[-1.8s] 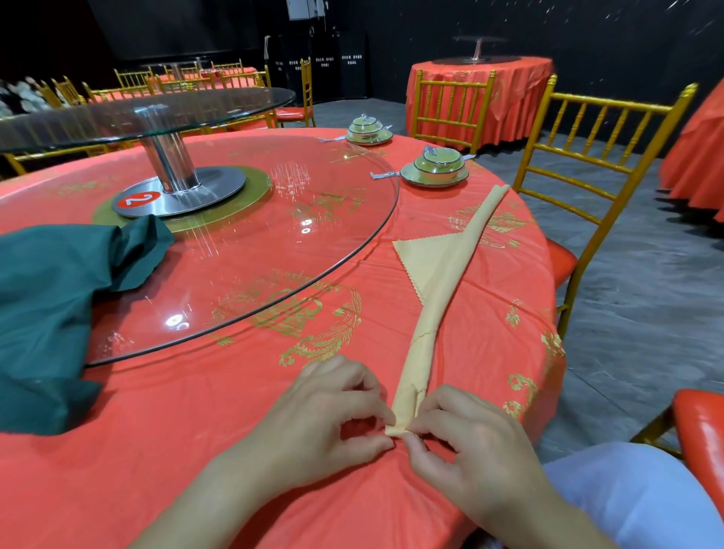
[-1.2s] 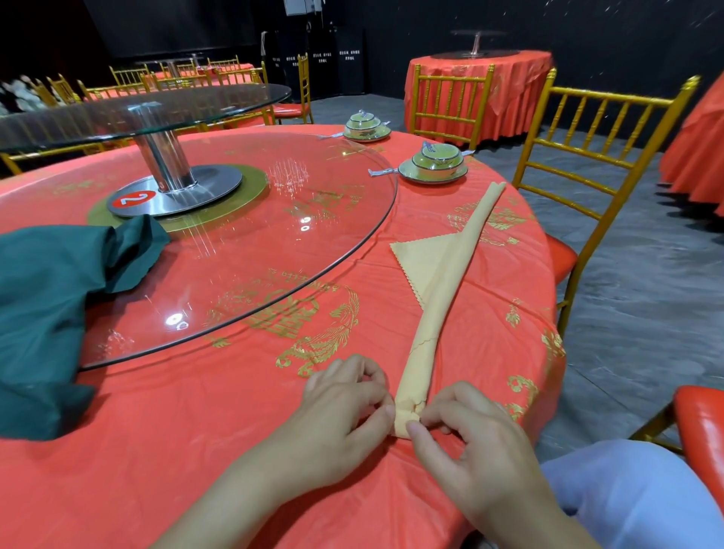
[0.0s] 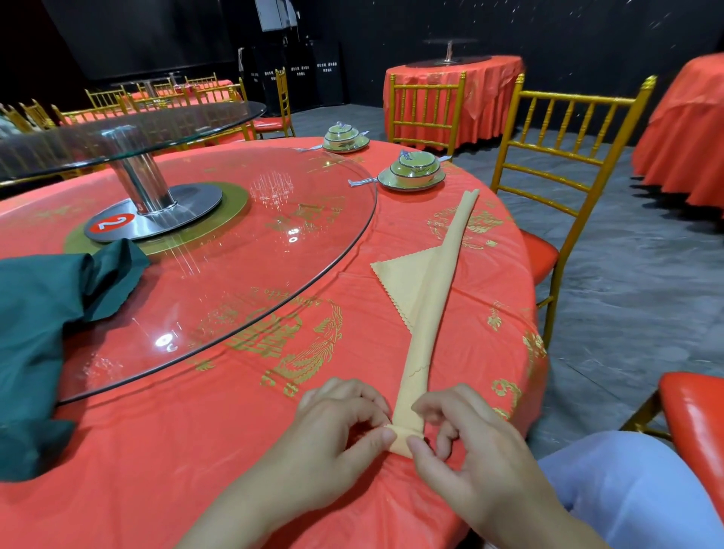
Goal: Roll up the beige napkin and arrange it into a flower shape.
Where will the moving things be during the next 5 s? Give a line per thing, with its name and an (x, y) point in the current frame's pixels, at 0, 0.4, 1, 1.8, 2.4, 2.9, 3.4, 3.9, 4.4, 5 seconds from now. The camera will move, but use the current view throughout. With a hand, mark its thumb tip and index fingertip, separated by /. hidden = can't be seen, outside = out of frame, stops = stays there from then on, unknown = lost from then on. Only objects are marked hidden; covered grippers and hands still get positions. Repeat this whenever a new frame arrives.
beige napkin: (430, 306) (430, 307) (430, 298) (447, 311) (451, 314) (447, 316) (445, 313) (446, 325) stops
left hand: (399, 435)/(389, 437) (407, 432)/(396, 413) (404, 404)/(394, 400) (427, 470)/(417, 421) (429, 469)/(417, 443) (430, 448)/(416, 446) (428, 449)/(419, 412) (434, 461)/(436, 447) (438, 431)/(440, 417) (437, 425)/(438, 410)
right hand: (410, 445)/(412, 425) (405, 457)/(410, 423) (407, 429)/(414, 401) (426, 471)/(432, 449) (446, 489)/(432, 449) (441, 474)/(434, 436) (437, 453)/(430, 419) (453, 476)/(451, 437) (455, 442)/(461, 438) (455, 446)/(447, 399)

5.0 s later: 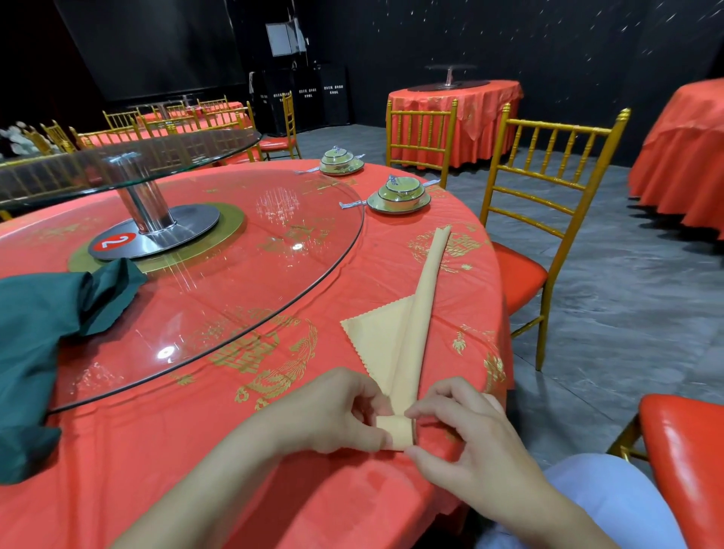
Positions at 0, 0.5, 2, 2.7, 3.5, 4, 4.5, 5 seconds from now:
beige napkin: (407, 345) (408, 339) (421, 354) (422, 354) (422, 353) (424, 360) (424, 362) (424, 353)
left hand: (392, 439)/(394, 425) (394, 427)/(395, 405) (428, 453)/(424, 419) (429, 441)/(420, 411) (425, 417)/(415, 395) (431, 424)/(414, 398) (434, 422)/(416, 400) (437, 419)/(427, 378)
right hand: (405, 458)/(402, 414) (409, 427)/(409, 419) (427, 466)/(429, 413) (435, 425)/(434, 404) (437, 436)/(431, 382) (452, 456)/(455, 381) (451, 444)/(437, 387) (446, 407)/(431, 386)

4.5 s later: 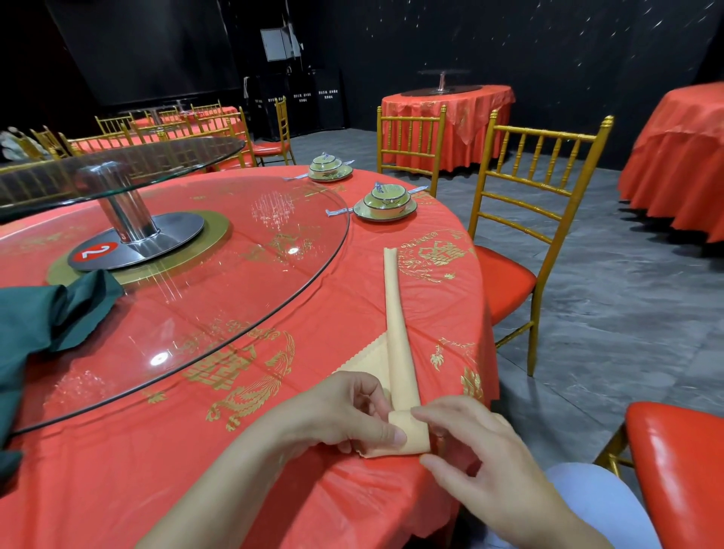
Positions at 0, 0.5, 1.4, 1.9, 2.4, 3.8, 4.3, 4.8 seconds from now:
beige napkin: (397, 379) (397, 370) (407, 381) (411, 378) (411, 406) (411, 368) (410, 357) (409, 335)
left hand: (406, 442)/(388, 419) (408, 439)/(401, 395) (415, 427)/(410, 401) (411, 435)/(415, 402) (403, 429)/(408, 407) (418, 395)/(413, 360) (414, 369)/(412, 350) (410, 345)/(400, 334)
right hand: (421, 465)/(408, 406) (417, 426)/(404, 404) (427, 432)/(412, 396) (426, 443)/(418, 395) (417, 434)/(414, 409) (412, 365)/(410, 365) (418, 379)/(412, 355) (406, 362)/(406, 332)

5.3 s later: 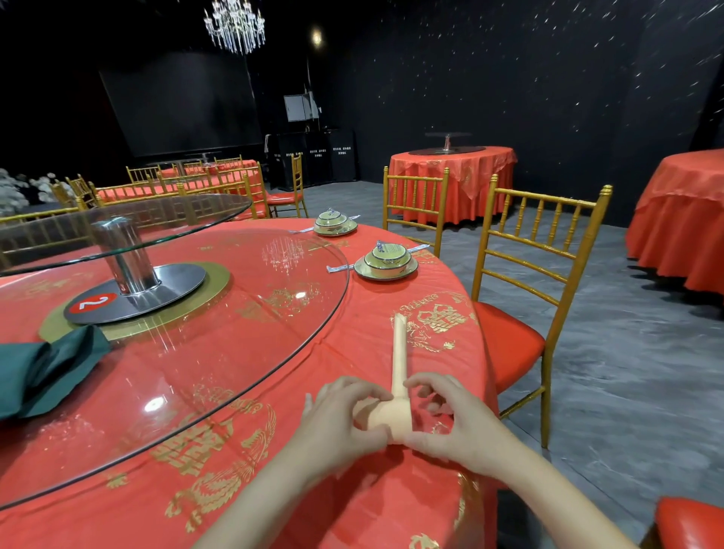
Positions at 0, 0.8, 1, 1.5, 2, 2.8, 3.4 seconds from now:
beige napkin: (395, 411) (394, 385) (393, 377) (396, 369) (397, 358) (400, 342) (401, 336)
left hand: (392, 434)/(398, 403) (394, 406)/(391, 374) (397, 391)/(392, 364) (392, 379)/(394, 351) (397, 367)/(394, 343) (393, 325)/(400, 316) (396, 344)/(397, 319)
right hand: (399, 446)/(397, 394) (399, 405)/(401, 371) (399, 400)/(398, 373) (400, 370)/(397, 349) (404, 347)/(395, 343) (412, 333)/(400, 324) (415, 324)/(395, 314)

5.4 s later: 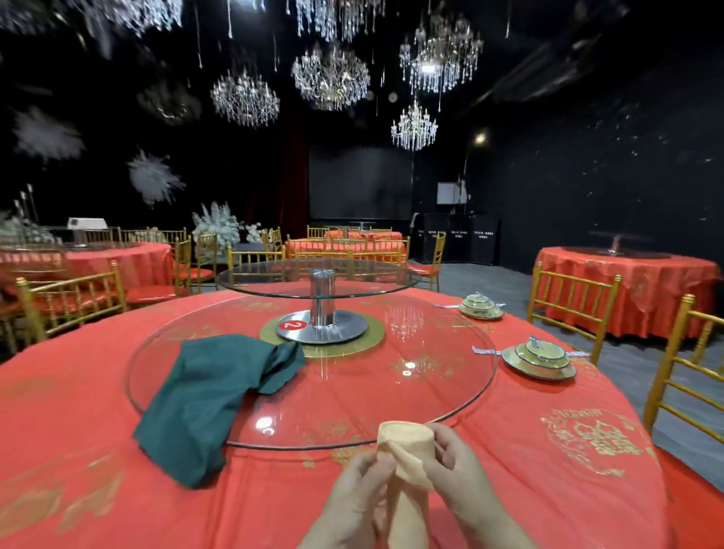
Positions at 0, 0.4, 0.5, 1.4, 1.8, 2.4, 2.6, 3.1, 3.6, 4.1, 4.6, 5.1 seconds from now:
beige napkin: (406, 470) (407, 503) (411, 511) (412, 529) (427, 539) (421, 539) (425, 540) (434, 548) outside outside outside outside
right hand: (407, 478)/(401, 448) (396, 468)/(410, 454) (394, 467)/(410, 457) (394, 479)/(399, 473) (403, 488)/(405, 482) (398, 492)/(404, 475) (396, 489)/(407, 472) (407, 501)/(416, 481) (387, 505)/(400, 476) (389, 495)/(402, 474) (391, 496)/(401, 472) (402, 504)/(407, 478)

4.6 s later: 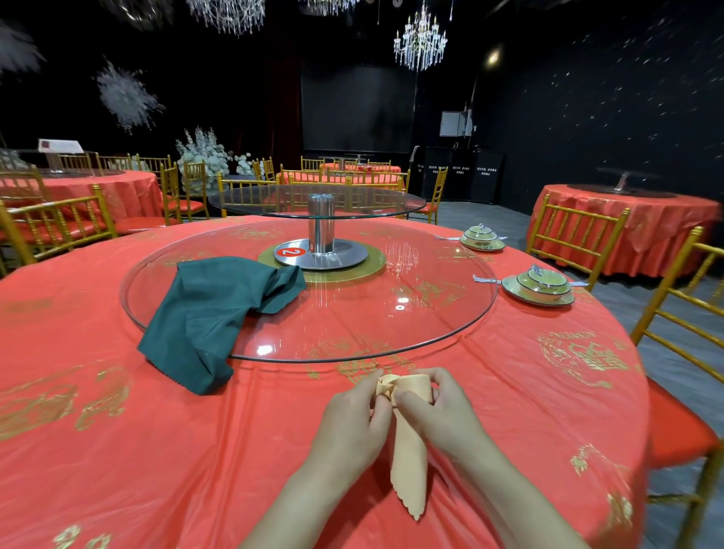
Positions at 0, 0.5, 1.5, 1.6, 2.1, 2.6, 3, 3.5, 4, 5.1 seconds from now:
beige napkin: (409, 444) (420, 444) (399, 449) (397, 453) (412, 385) (410, 385) (388, 380) (392, 396) (387, 412) (385, 415)
left hand: (386, 389)/(391, 358) (400, 392)/(406, 380) (369, 394)/(376, 401) (368, 398)/(374, 402) (419, 411)/(394, 352) (407, 416)/(405, 359) (412, 413)/(397, 387) (425, 445)/(391, 388) (382, 363)/(382, 373) (335, 379)/(347, 389)
right hand: (396, 398)/(405, 379) (407, 404)/(411, 384) (381, 405)/(404, 390) (378, 408)/(401, 391) (395, 378)/(415, 370) (421, 362)/(395, 378) (415, 378)/(407, 394) (423, 332)/(424, 370) (397, 363)/(394, 367) (444, 413)/(438, 417)

